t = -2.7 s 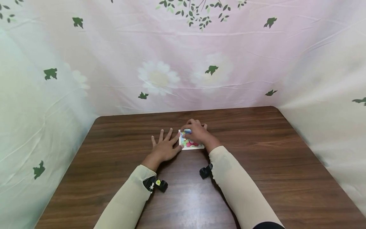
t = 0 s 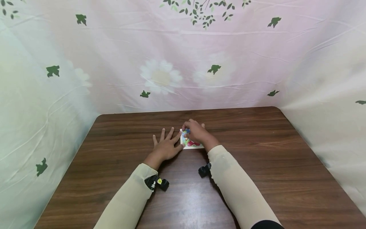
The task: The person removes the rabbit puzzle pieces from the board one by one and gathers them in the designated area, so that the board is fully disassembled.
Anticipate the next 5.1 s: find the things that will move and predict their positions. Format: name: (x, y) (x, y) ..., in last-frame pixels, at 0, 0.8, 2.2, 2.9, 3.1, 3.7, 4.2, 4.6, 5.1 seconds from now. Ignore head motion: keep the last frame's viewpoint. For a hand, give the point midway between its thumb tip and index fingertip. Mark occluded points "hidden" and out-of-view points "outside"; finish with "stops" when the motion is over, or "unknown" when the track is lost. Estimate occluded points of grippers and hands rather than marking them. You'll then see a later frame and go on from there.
light blue and green corner puzzle piece: (185, 132) (187, 131) (200, 130) (207, 131) (207, 132) (207, 132) hidden hidden hidden
right hand: (185, 134) (187, 132) (204, 130) (211, 131) (210, 131) (210, 131) (205, 129) (199, 130) (191, 133)

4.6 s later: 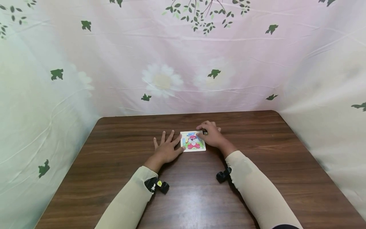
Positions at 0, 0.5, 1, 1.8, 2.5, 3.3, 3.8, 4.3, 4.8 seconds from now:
blue and pink edge puzzle piece: (192, 135) (192, 135) (192, 135) (193, 134) (193, 134) (193, 134) (199, 131) (205, 131) (211, 132)
right hand: (199, 133) (192, 136) (192, 137) (192, 137) (192, 137) (192, 136) (200, 131) (209, 132) (217, 133)

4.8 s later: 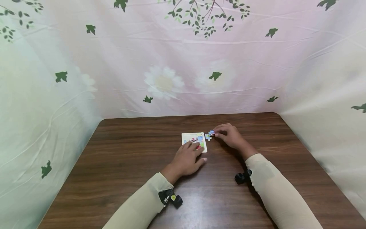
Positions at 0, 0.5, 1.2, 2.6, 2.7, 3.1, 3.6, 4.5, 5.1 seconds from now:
blue and yellow corner puzzle piece: (200, 137) (200, 137) (200, 137) (200, 137) (200, 137) (200, 137) (200, 136) (207, 135) (218, 134)
right hand: (218, 134) (221, 136) (220, 135) (200, 139) (200, 140) (200, 139) (201, 138) (209, 134) (223, 134)

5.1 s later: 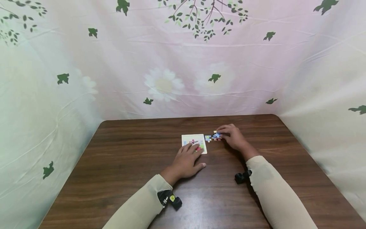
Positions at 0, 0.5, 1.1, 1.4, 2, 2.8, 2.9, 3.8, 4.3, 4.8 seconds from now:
blue and yellow corner puzzle piece: (217, 135) (225, 137) stops
right hand: (222, 135) (230, 137) (231, 138) (229, 136) (216, 136) (192, 142) stops

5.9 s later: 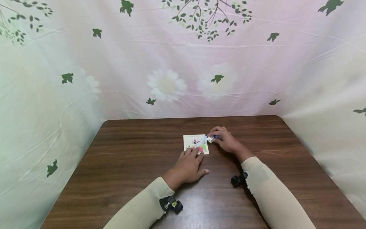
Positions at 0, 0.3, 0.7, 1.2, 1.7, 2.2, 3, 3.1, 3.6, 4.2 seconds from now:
blue, yellow and white edge puzzle piece: (210, 139) (213, 142) (213, 144) (213, 146) (213, 146) (212, 145) (211, 147) (211, 147) hidden hidden
right hand: (213, 139) (217, 141) (218, 143) (218, 144) (217, 146) (217, 145) (209, 140) (207, 140) (200, 144) (200, 144)

